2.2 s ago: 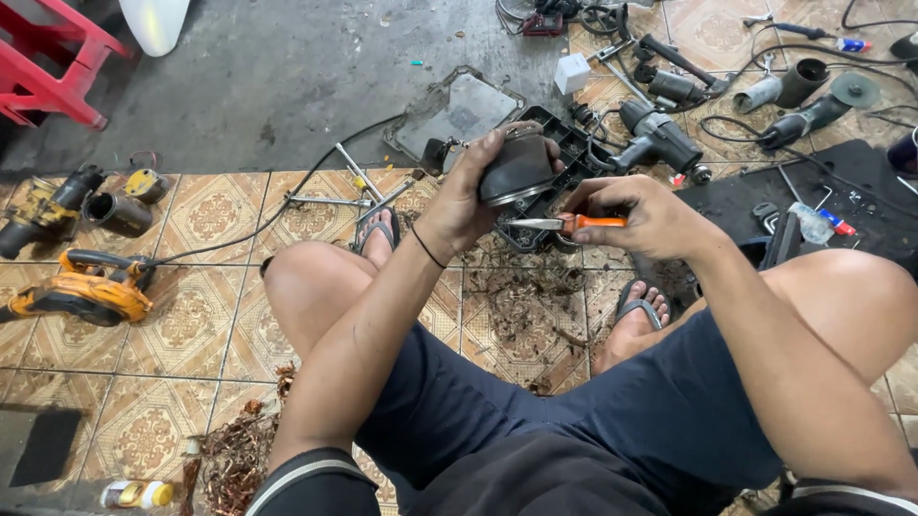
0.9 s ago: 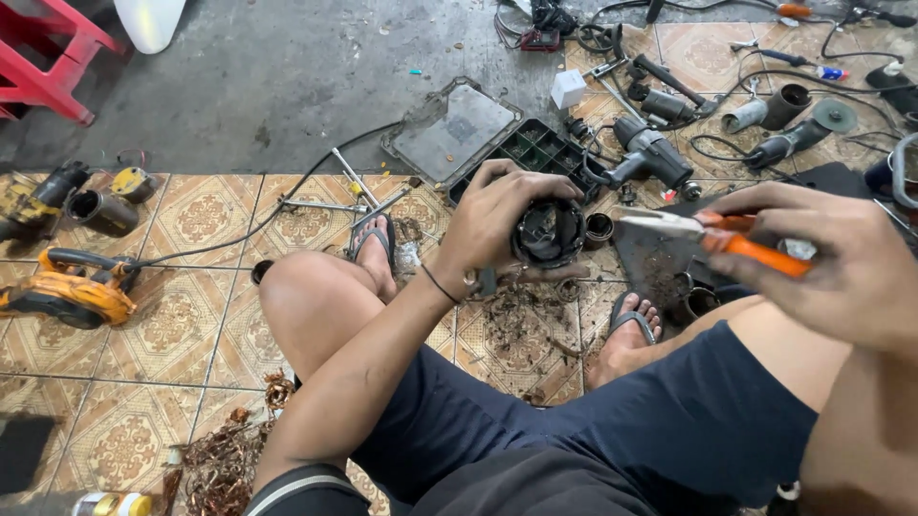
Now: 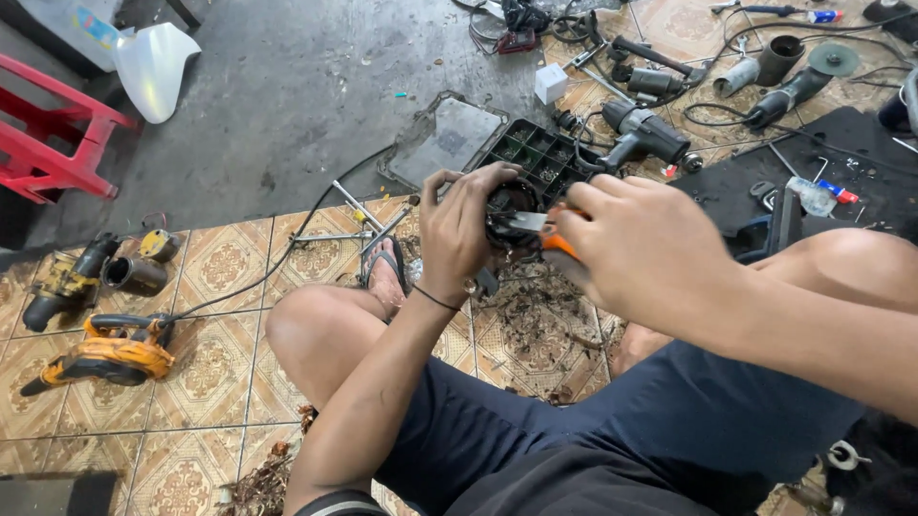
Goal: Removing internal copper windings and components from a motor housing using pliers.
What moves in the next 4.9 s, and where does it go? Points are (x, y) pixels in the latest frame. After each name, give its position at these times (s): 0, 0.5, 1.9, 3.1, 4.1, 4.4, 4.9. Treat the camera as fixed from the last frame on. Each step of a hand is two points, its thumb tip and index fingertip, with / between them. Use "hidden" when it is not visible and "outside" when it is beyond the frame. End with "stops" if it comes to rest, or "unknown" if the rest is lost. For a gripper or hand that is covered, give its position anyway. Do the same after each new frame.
orange-handled needle-nose pliers: (552, 229) (574, 233) (516, 217) (642, 214) (596, 213) (586, 223) (550, 228)
left hand: (537, 212)/(508, 167) (546, 221)/(515, 170) (514, 201)/(495, 164) (558, 218)/(525, 174) (559, 211)/(518, 170) (557, 219)/(515, 172) (527, 214)/(516, 176)
right hand: (556, 250)/(575, 221) (586, 257)/(598, 225) (551, 228)/(550, 214) (673, 251)/(690, 217) (603, 229)/(639, 203) (591, 249)/(632, 232) (564, 249)/(594, 238)

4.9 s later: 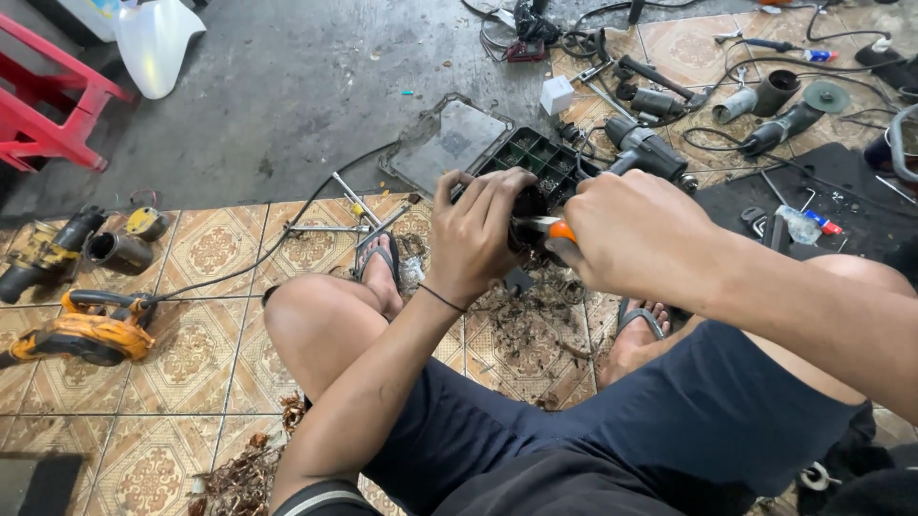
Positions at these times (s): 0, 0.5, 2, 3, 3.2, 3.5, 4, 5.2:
black cylindrical motor housing: (524, 218) (528, 225) (497, 183) (414, 139) (438, 138) (460, 146) (454, 149) (472, 168)
orange-handled needle-nose pliers: (556, 228) (542, 235) (562, 223) (583, 252) (644, 236) (592, 206) (533, 215) (539, 217)
left hand: (534, 212)/(528, 174) (543, 223)/(547, 182) (516, 181)/(508, 144) (376, 113)/(401, 98) (409, 118)/(439, 113) (458, 131)/(448, 109) (435, 127)/(462, 120) (450, 124)/(454, 144)
right hand: (570, 249)/(600, 240) (553, 256)/(574, 247) (577, 253)/(575, 227) (592, 276)/(586, 264) (657, 253)/(650, 250) (593, 232)/(598, 208) (543, 239)/(543, 215) (544, 241)/(569, 231)

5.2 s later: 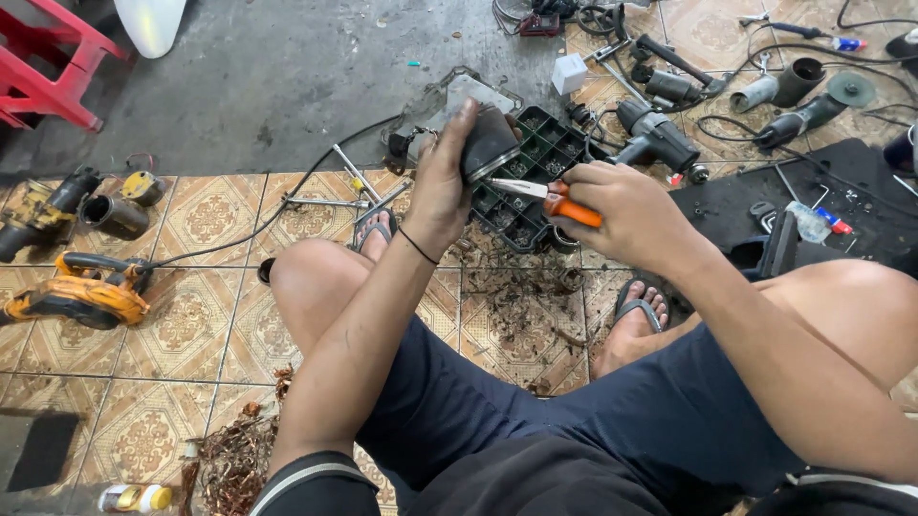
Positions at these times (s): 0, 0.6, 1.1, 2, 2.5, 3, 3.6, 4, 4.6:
black cylindrical motor housing: (486, 143) (466, 134) (477, 135) (483, 145) (480, 147) (489, 149) (505, 169) (521, 187) (518, 176)
orange-handled needle-nose pliers: (552, 198) (569, 191) (563, 191) (571, 208) (553, 221) (570, 205) (571, 211) (686, 199) (590, 176)
left hand: (468, 94)/(468, 117) (435, 99)/(456, 95) (445, 97)/(474, 99) (443, 101)/(490, 117) (441, 103)/(489, 118) (456, 111)/(502, 121) (554, 216)/(522, 125) (572, 213)/(534, 140) (540, 162)/(517, 121)
right hand: (556, 223)/(582, 213) (583, 221)/(585, 204) (576, 222)/(581, 207) (582, 233)/(594, 217) (557, 242)/(583, 239) (572, 224)/(607, 224) (566, 237)/(586, 236) (707, 243)/(702, 203) (633, 208)/(626, 185)

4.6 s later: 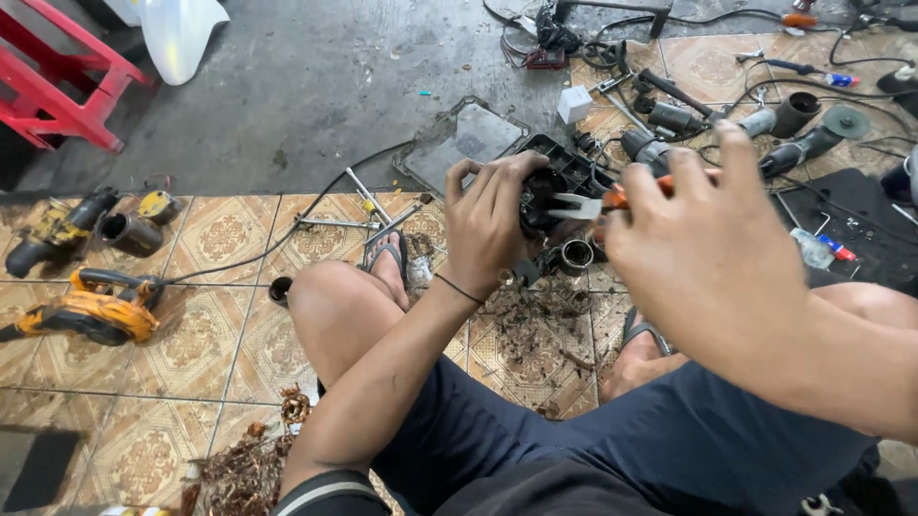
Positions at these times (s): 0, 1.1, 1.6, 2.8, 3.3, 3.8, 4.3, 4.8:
black cylindrical motor housing: (539, 202) (529, 202) (535, 208) (545, 223) stops
orange-handled needle-nose pliers: (610, 205) (651, 225) (627, 236) (631, 235) (578, 228) (606, 244) (595, 240) (622, 227)
left hand: (560, 190)/(540, 152) (545, 186)/(539, 154) (573, 217)/(545, 163) (569, 237)/(563, 185) (569, 226)/(568, 181) (569, 228)/(558, 181) (579, 230)/(560, 185) (579, 216)/(560, 174)
right hand: (650, 236)/(644, 214) (695, 270)/(673, 220) (644, 266)/(663, 235) (670, 271)/(689, 260) (586, 252)/(631, 252) (615, 273)/(667, 274) (607, 263)/(645, 268) (637, 259)/(674, 248)

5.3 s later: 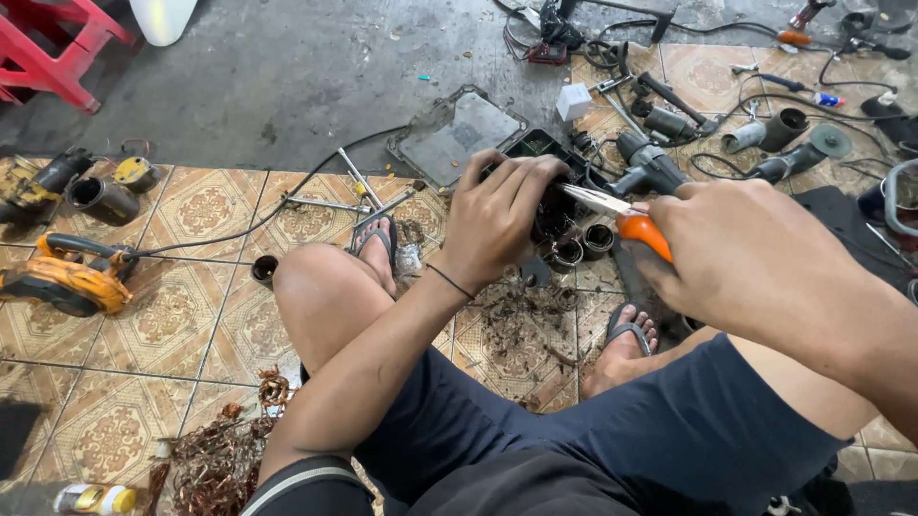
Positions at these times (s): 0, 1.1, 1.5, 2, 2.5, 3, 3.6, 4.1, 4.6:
black cylindrical motor housing: (549, 209) (564, 218) (553, 213) (561, 222) (553, 224) (549, 216) (494, 160) (501, 158) (379, 111)
orange-handled needle-nose pliers: (633, 218) (616, 231) (632, 245) (606, 239) (571, 233) (646, 247) (577, 253) (545, 267) (575, 267)
left hand: (554, 192)/(561, 161) (571, 205)/(580, 172) (574, 212)/(568, 171) (576, 215)/(577, 179) (568, 213)/(572, 182) (579, 222)/(570, 173) (503, 147)/(490, 109) (518, 151)/(498, 112) (337, 74)/(366, 68)
right hand: (654, 259)/(661, 223) (632, 253)/(678, 259) (655, 274)/(689, 285) (623, 270)/(667, 268) (588, 256)/(630, 255) (687, 276)/(722, 275) (595, 267)/(576, 267) (559, 296)/(556, 279) (592, 288)/(588, 276)

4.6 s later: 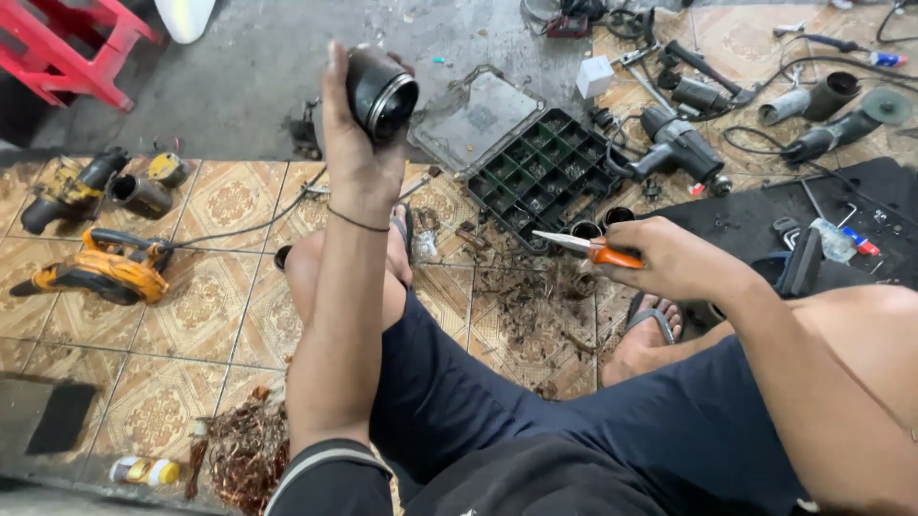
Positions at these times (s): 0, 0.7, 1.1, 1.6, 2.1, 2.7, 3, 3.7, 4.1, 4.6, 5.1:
black cylindrical motor housing: (380, 95) (483, 119) (485, 120) (458, 110) (438, 102) (485, 121) (485, 121) (503, 140) (504, 140) (507, 150) (500, 146)
orange-handled needle-nose pliers: (594, 249) (575, 195) (568, 193) (554, 214) (577, 197) (555, 209) (540, 228) (603, 215) (565, 223) (578, 227) (594, 202)
left hand: (332, 58)/(365, 49) (475, 98)/(467, 92) (480, 99)/(482, 89) (434, 78)/(459, 75) (420, 75)/(435, 73) (468, 88)/(487, 88) (464, 85)/(492, 87) (488, 98)/(512, 104) (490, 102)/(521, 110) (481, 108)/(518, 120) (532, 134)/(515, 95)
right hand: (612, 272)/(608, 259) (583, 223)/(583, 198) (572, 219)/(575, 193) (556, 239)/(554, 225) (578, 225)/(581, 210) (559, 236)/(567, 219) (550, 254)/(553, 238) (619, 244)/(602, 204) (577, 250)/(584, 234) (586, 254)/(606, 248) (600, 221)/(628, 225)

